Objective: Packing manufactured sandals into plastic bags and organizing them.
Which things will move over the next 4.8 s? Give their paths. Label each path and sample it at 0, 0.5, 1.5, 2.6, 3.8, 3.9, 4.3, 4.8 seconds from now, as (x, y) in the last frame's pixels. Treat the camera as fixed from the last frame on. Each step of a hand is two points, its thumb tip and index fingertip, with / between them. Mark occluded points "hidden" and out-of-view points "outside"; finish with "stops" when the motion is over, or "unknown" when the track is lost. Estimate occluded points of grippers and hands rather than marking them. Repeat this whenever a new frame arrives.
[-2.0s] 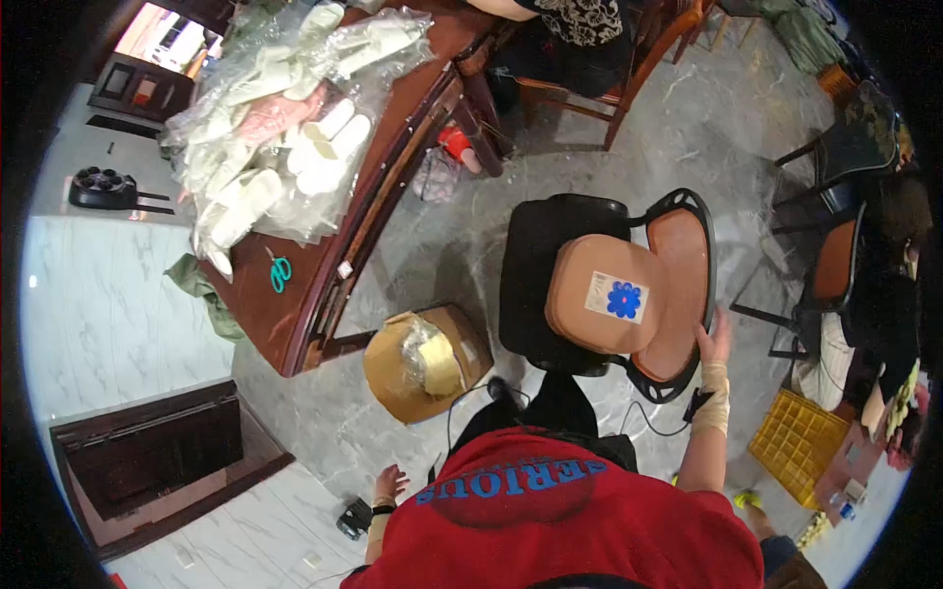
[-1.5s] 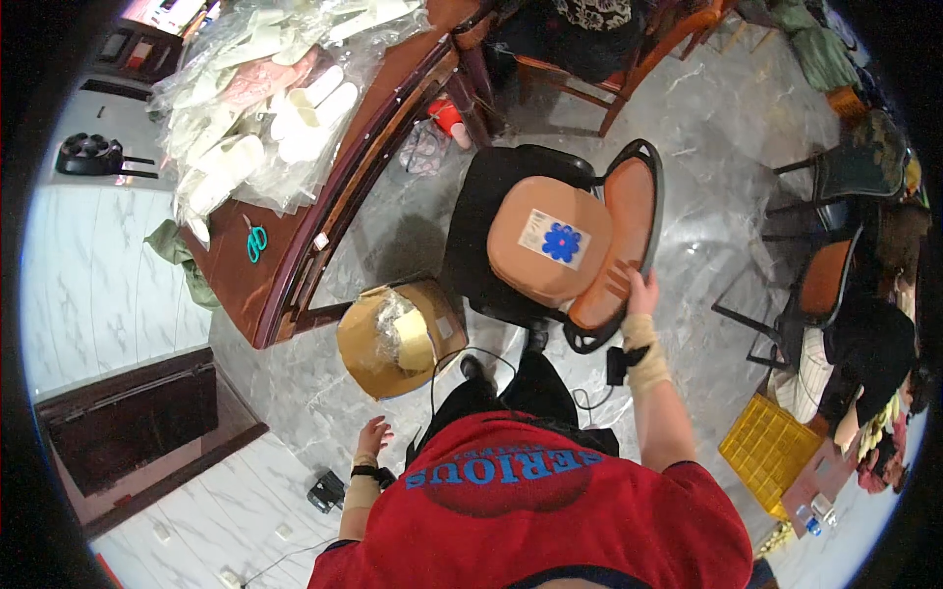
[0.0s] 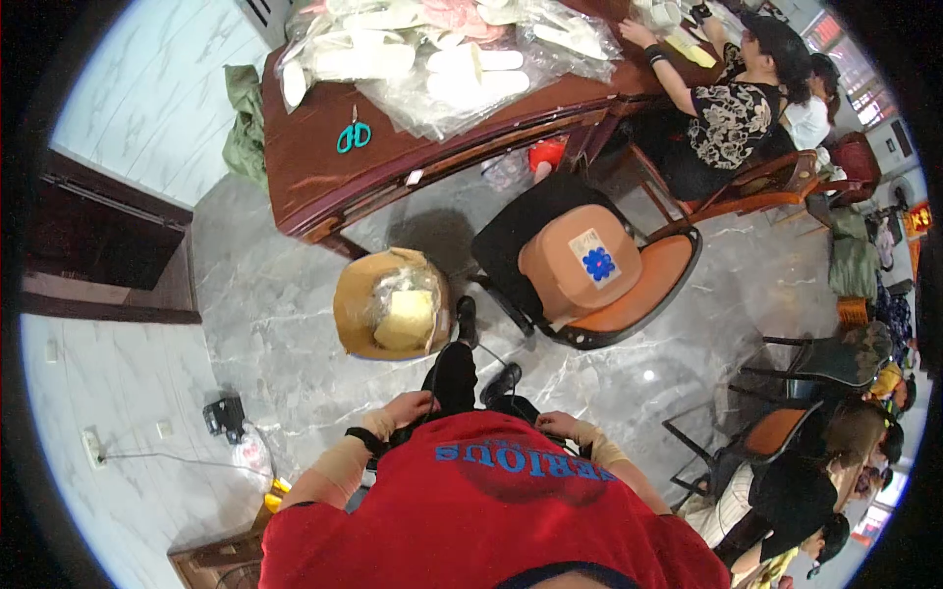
clear plastic bag: hidden hidden hidden outside (560, 66) (554, 58) (554, 53) (480, 91)
left hand: (433, 410)/(437, 408) (383, 240)/(379, 216) (400, 215)/(388, 172) (394, 207)/(386, 167) (383, 204)/(378, 173) (372, 178)/(374, 157) (539, 59)/(533, 70) (440, 89)/(444, 97)
right hand: (538, 428)/(539, 431) (597, 398)/(598, 403) (597, 331)/(595, 336) (553, 293)/(560, 303) (586, 63)/(587, 49) (582, 66)/(579, 44) (552, 79)/(549, 53) (646, 113)/(641, 110)

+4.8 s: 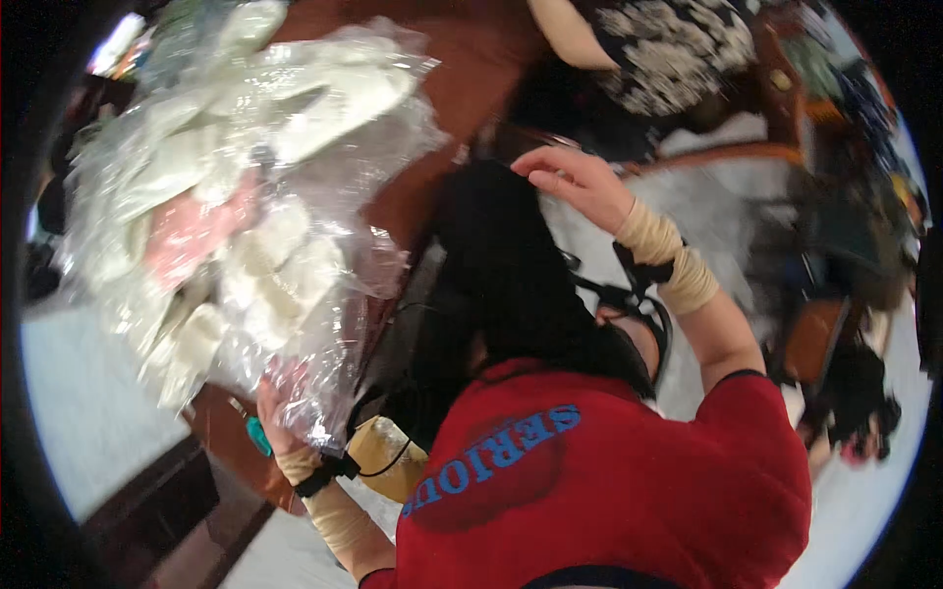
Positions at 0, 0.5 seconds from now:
clear plastic bag: (302, 317) (282, 338)
right hand: (539, 179)/(526, 169) (849, 360)/(844, 344)

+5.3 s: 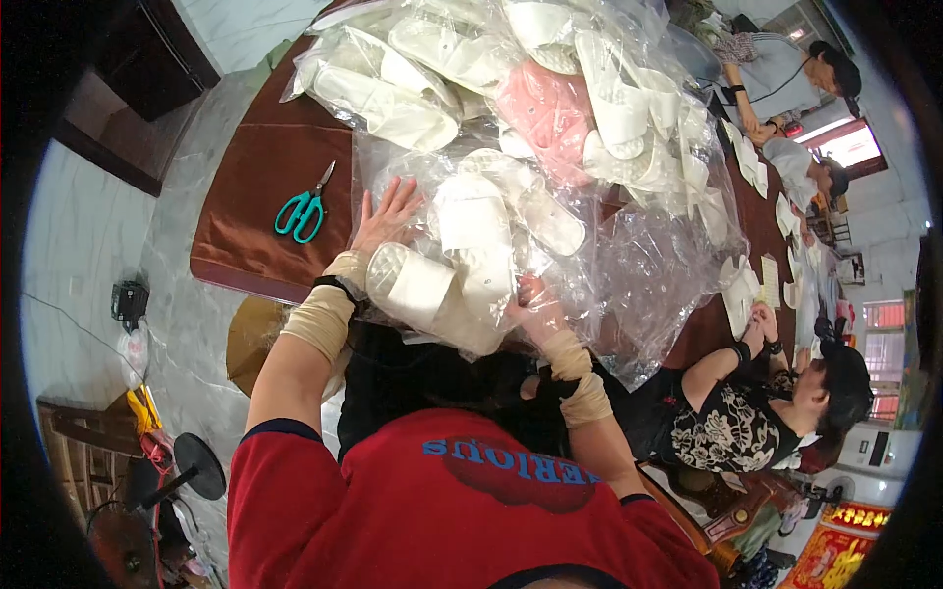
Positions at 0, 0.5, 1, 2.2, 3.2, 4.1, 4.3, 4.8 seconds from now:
pair of white slide sandals: (446, 265) (442, 271) (433, 270) (481, 216) (483, 227) (493, 249) (497, 258) (486, 253)
clear plastic bag: (641, 287) (650, 284) (661, 336) (665, 349) (661, 349) (647, 352) (632, 344) (639, 327)
left hand: (421, 234)/(420, 196) (417, 230)/(418, 196) (418, 227)/(424, 193) (411, 226)/(419, 192) (373, 183)/(384, 161) (427, 200)/(432, 174) (576, 241)/(607, 200) (721, 196)/(712, 193)
right hand: (506, 301)/(511, 287) (484, 311)/(494, 294) (463, 318)/(465, 303) (506, 284)/(497, 269) (525, 255)/(534, 210) (539, 250)/(544, 229) (533, 248)/(536, 231) (527, 245)/(524, 222)

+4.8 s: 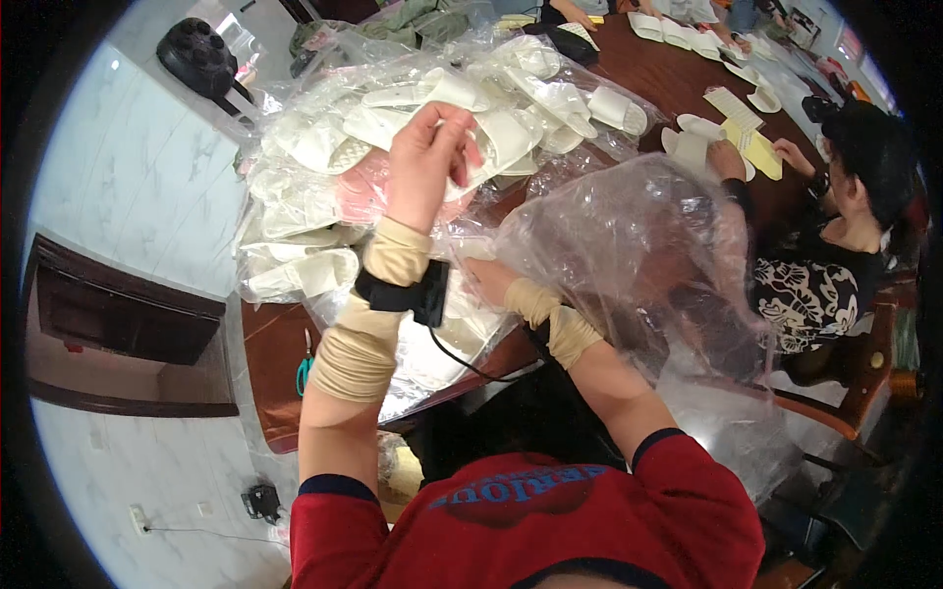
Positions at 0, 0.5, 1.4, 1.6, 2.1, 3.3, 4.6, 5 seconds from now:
pair of white slide sandals: (454, 312) (447, 307) (437, 298) (450, 301) (471, 298) (653, 234) (641, 120) (641, 120)
clear plastic bag: (641, 272) (703, 261) (291, 166) (196, 361) (405, 302) (448, 297) stops
left hand: (496, 129)/(498, 131) (727, 289)/(809, 254) (162, 264)/(162, 243) (110, 315)/(107, 288) (401, 268)/(380, 231) (416, 323)/(388, 297) (397, 318)/(388, 294) (372, 318)/(371, 296)
right hand: (476, 284)/(464, 267) (478, 271)/(475, 257) (470, 282)/(470, 266) (481, 285)/(484, 267) (495, 283)/(496, 266) (700, 236)/(700, 221) (689, 491)/(698, 468) (664, 540)/(681, 528)

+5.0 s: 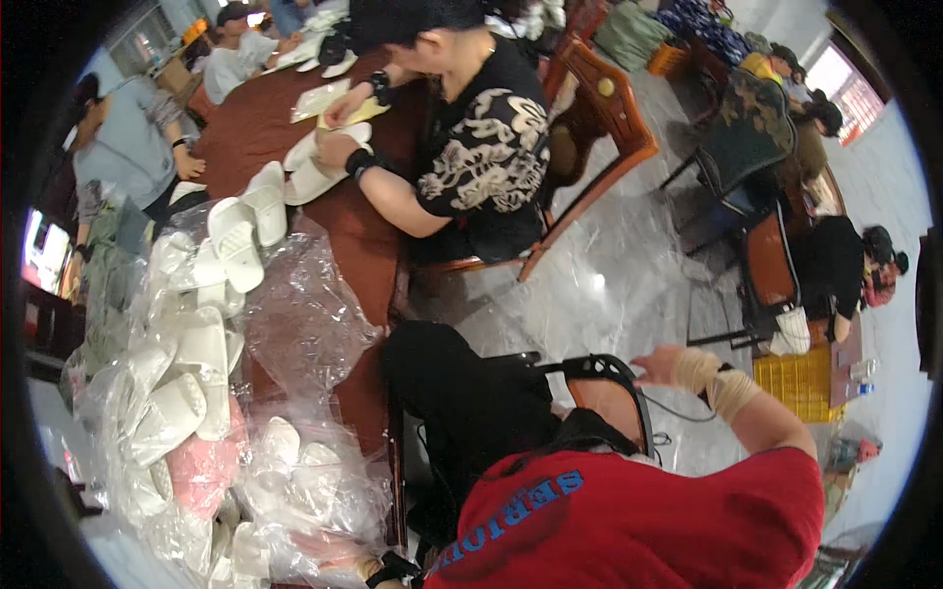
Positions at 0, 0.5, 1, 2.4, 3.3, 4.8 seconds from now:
black chair with brown cushion and backrest: (597, 401) (597, 401) (591, 394) (587, 387) (587, 371) hidden
left hand: (314, 546)/(291, 539) (313, 540)/(286, 535) (320, 531)/(296, 533) (322, 532)/(297, 536) (327, 529)/(302, 537) (306, 519)/(287, 527)
right hand: (636, 386)/(636, 361) (633, 363)/(627, 348) (607, 373)/(594, 369) (602, 379)/(589, 379) (611, 369)/(600, 365) (513, 297)/(508, 294)

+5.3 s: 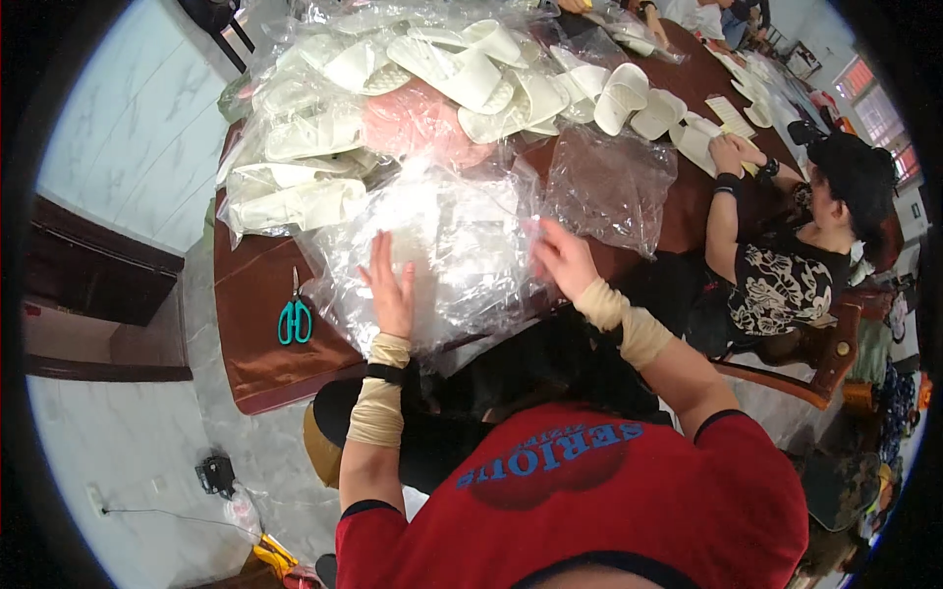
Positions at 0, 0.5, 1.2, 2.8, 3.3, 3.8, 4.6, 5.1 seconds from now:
pair of white slide sandals: (449, 243) (449, 243) (449, 243) (449, 243) (449, 226) (450, 209) (563, 125) (436, 260)
clear plastic bag: (442, 253) (466, 255) (471, 245) (407, 253) (392, 252) (382, 265) (430, 246) (435, 247)
left hand: (414, 264)/(390, 235) (474, 269)/(470, 228) (357, 251)/(360, 256) (330, 280)/(353, 270) (390, 323)/(382, 298) (317, 290)/(337, 289) (336, 273)/(345, 271) (341, 274)/(339, 280)
right hand: (533, 244)/(531, 224) (548, 249)/(562, 196) (573, 229)/(583, 205) (473, 216)/(476, 206) (465, 195)/(464, 187) (449, 205)/(445, 189) (615, 131)/(615, 106) (433, 256)/(434, 243)

